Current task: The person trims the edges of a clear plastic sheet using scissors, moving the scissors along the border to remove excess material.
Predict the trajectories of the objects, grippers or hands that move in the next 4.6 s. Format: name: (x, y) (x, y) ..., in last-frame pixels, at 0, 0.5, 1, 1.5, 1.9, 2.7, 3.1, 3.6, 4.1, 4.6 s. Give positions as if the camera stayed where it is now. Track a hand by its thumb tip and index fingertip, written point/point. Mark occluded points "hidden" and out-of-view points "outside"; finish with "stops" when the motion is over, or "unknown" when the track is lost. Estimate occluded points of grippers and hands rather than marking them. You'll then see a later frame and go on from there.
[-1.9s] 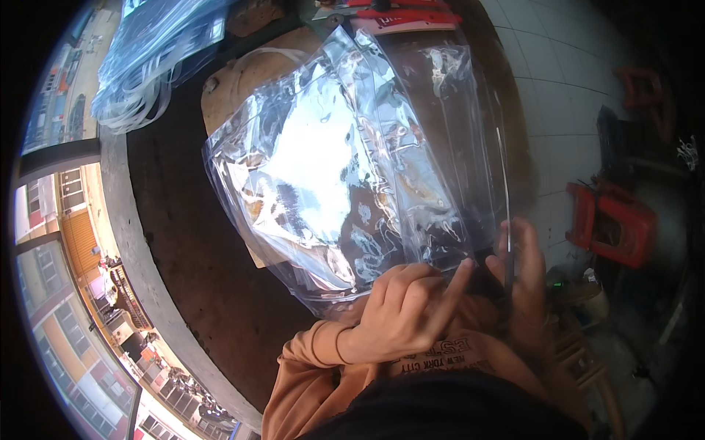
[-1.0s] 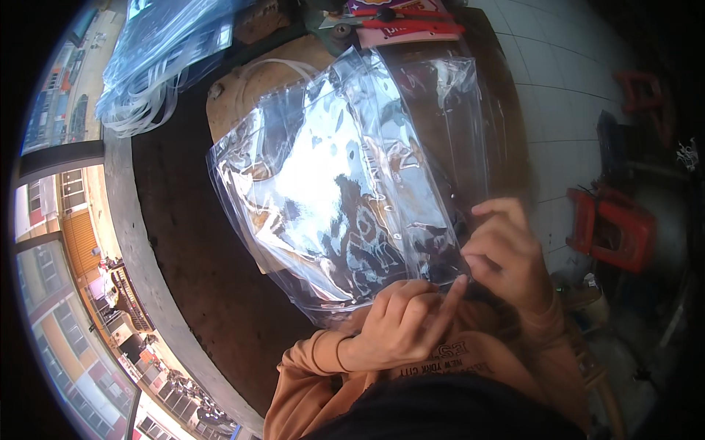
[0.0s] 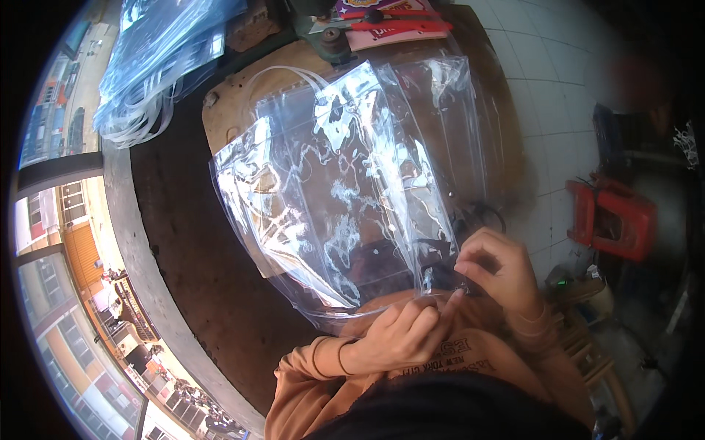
black-handled metal scissors: (458, 198) (458, 198) (487, 199) (472, 250) (476, 261) (480, 254) (479, 254) (477, 252) (467, 199) (467, 199)
clear plastic bag with handles: (339, 203) (341, 196) (343, 191) (342, 189) (343, 191) (348, 194) (349, 193) (348, 192) (343, 192) (339, 193)
left hand: (436, 315)/(456, 291) (433, 310)/(463, 284) (437, 307)/(464, 279) (444, 303)/(466, 278) (436, 299)/(466, 273) (449, 297)/(478, 262) (448, 297)/(480, 260) (446, 298)/(477, 263) (428, 314)/(459, 278) (435, 311)/(465, 282)
right hand: (454, 267)/(463, 259) (466, 246)/(479, 205) (488, 256)/(499, 211) (476, 293)/(491, 262) (469, 310)/(478, 274) (469, 295)/(473, 271) (463, 290)/(471, 268) (461, 289)/(467, 260) (483, 222)/(484, 207) (465, 228)/(469, 226)

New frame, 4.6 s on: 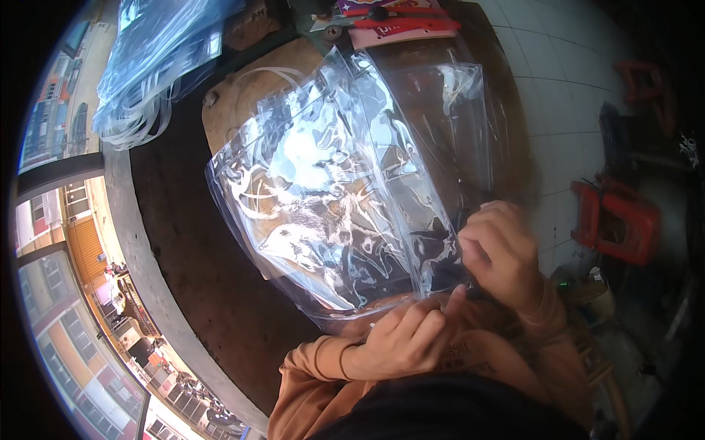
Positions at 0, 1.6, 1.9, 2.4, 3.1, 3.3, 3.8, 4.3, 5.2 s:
clear plastic bag with handles: (339, 198) (341, 200) (340, 220) (344, 196) (357, 191) (355, 198) (358, 204) stops
left hand: (435, 317)/(465, 290) (422, 331)/(449, 304) (417, 349)/(443, 329) (419, 333)/(457, 303) (443, 329)/(472, 306) (454, 329)/(477, 306) (435, 182)/(454, 157) (431, 158)/(423, 150) (418, 131)/(414, 117)
right hand: (467, 235)/(470, 234) (440, 188)/(446, 185) (481, 98)/(486, 102) (430, 209)/(432, 182) (456, 184)/(445, 194) (446, 176)/(444, 180) (459, 187)/(443, 201) (469, 233)/(488, 194) (484, 238)/(497, 216)

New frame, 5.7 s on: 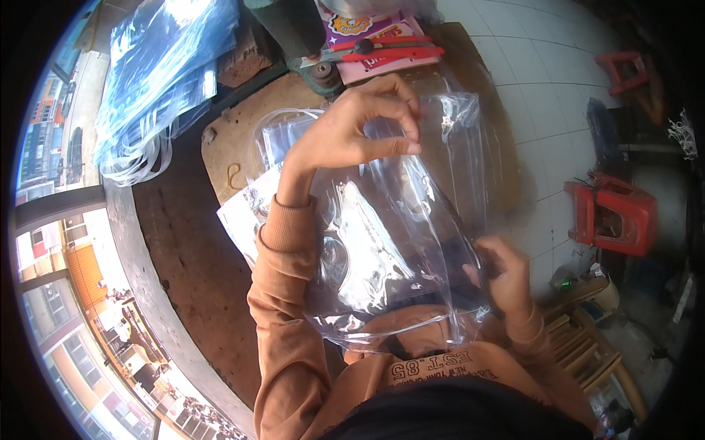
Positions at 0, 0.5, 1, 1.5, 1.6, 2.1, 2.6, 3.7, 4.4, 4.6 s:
black-handled metal scissors: (466, 240) (467, 237) (466, 227) (465, 226) (464, 226) (463, 227) (467, 229) (463, 224) stops
left hand: (413, 153)/(411, 134) (412, 131)/(387, 107) (411, 128)/(386, 109) (408, 127)/(384, 106) (409, 127)/(387, 107) (408, 126)/(384, 105) (409, 130)/(388, 107) (403, 126)/(383, 106) stops
right hand: (463, 267)/(475, 244) (458, 279)/(463, 256) (455, 269)/(460, 241) (458, 272)/(462, 241) (457, 271)/(460, 239) (457, 270)/(459, 241) (459, 284)/(458, 245) (453, 274)/(456, 232) (459, 276)/(459, 235) (461, 280)/(460, 239)

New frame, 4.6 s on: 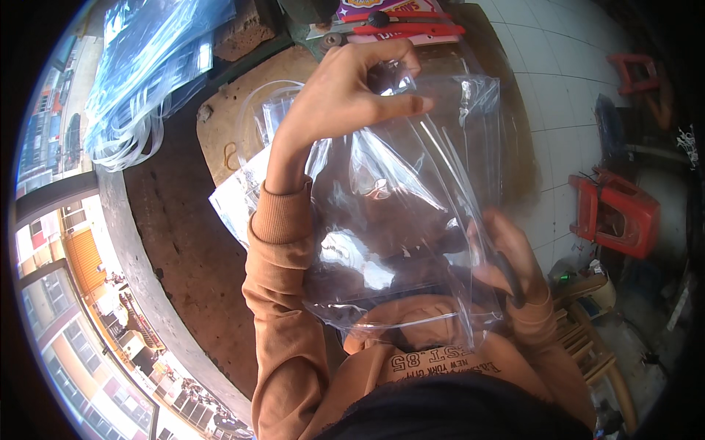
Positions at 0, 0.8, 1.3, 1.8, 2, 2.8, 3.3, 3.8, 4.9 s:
black-handled metal scissors: (476, 212) (475, 210) (501, 207) (489, 187) (489, 187) (489, 187) (489, 187) hidden (458, 183)
clear plastic bag with handles: (363, 220) (364, 219) (363, 217) (366, 215) (367, 219) (361, 218) (355, 215) (356, 215) (127, 222)
left hand: (417, 107)/(396, 83) (415, 105)/(397, 82) (412, 103)/(389, 83) (422, 114)/(397, 92) (431, 121)/(407, 100) (452, 228)/(453, 224) (452, 239)/(452, 239) (455, 248)/(456, 246) (253, 431)/(218, 439)
right hand: (470, 273)/(471, 229) (465, 262)/(468, 224) (474, 240)/(488, 207) (492, 204)/(501, 175) (474, 195)/(476, 181) (466, 180)/(465, 174) (528, 62)/(539, 70) (449, 136)/(454, 125) (465, 223)/(481, 184)

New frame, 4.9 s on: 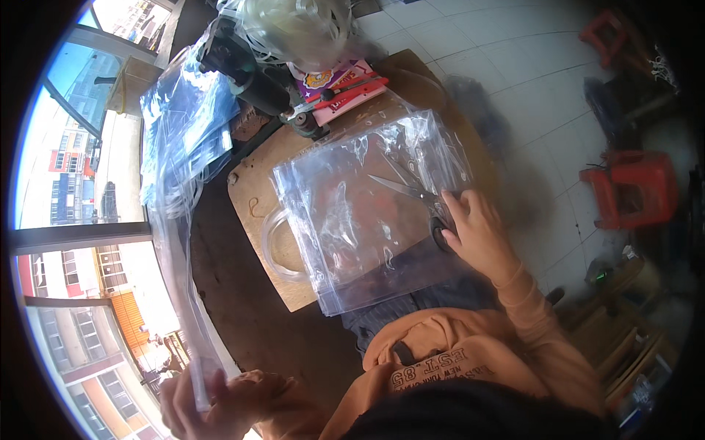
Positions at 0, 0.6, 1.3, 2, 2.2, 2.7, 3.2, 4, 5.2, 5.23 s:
black-handled metal scissors: (427, 199) (481, 236) (473, 265) (477, 272) (473, 269) (465, 264) (460, 265) stops
clear plastic bag with handles: (178, 253) (194, 137) stops
clear plastic bag with handles: (369, 214) (340, 230) (345, 228) (344, 228) (344, 228) (343, 229) (342, 230) (346, 233) stops
left hand: (243, 372)/(213, 366) (424, 276)/(443, 250) (416, 277)/(451, 253) (417, 280)/(450, 255) (417, 277)/(447, 252) (421, 276)/(447, 258) (417, 281)/(447, 263) (425, 288)/(441, 260) (422, 294)/(440, 262) (422, 293)/(440, 262)
right hand: (446, 233)/(448, 195) (496, 278)/(479, 249) (476, 314)/(477, 288) (483, 309)/(475, 294) (481, 314)/(476, 293) (475, 317)/(470, 290) (470, 316)/(468, 291) (469, 313)/(470, 292) (465, 318)/(460, 284) (465, 318)/(461, 285)

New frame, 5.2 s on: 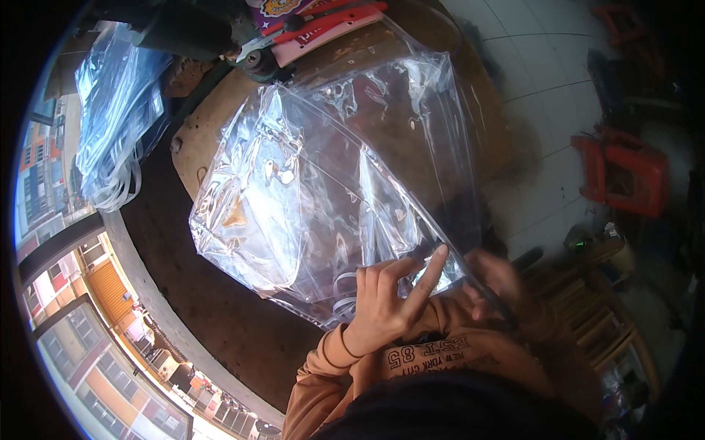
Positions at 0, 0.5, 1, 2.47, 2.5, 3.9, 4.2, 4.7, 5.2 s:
black-handled metal scissors: (463, 264) (458, 158) (427, 141) (427, 141) (427, 141) (427, 141) (427, 141) (434, 143) (485, 205)
clear plastic bag with handles: (318, 207) (305, 208) (296, 211) (310, 213) (309, 213) (315, 208) (311, 210) (317, 209) (320, 207)
left hand: (412, 280)/(438, 251) (398, 286)/(407, 251) (412, 294)/(398, 264) (400, 320)/(414, 314) (400, 319)/(413, 314) (441, 273)/(416, 235) (442, 274)/(417, 238) (443, 270)/(422, 231) (459, 261)/(456, 217)
right hand: (463, 318)/(456, 270) (461, 229)/(483, 178) (417, 285)/(412, 269) (472, 107)/(476, 99) (487, 99)/(491, 92) (451, 219)/(458, 199) (520, 170)/(522, 157) (460, 180)/(463, 135) (493, 253)/(481, 211)

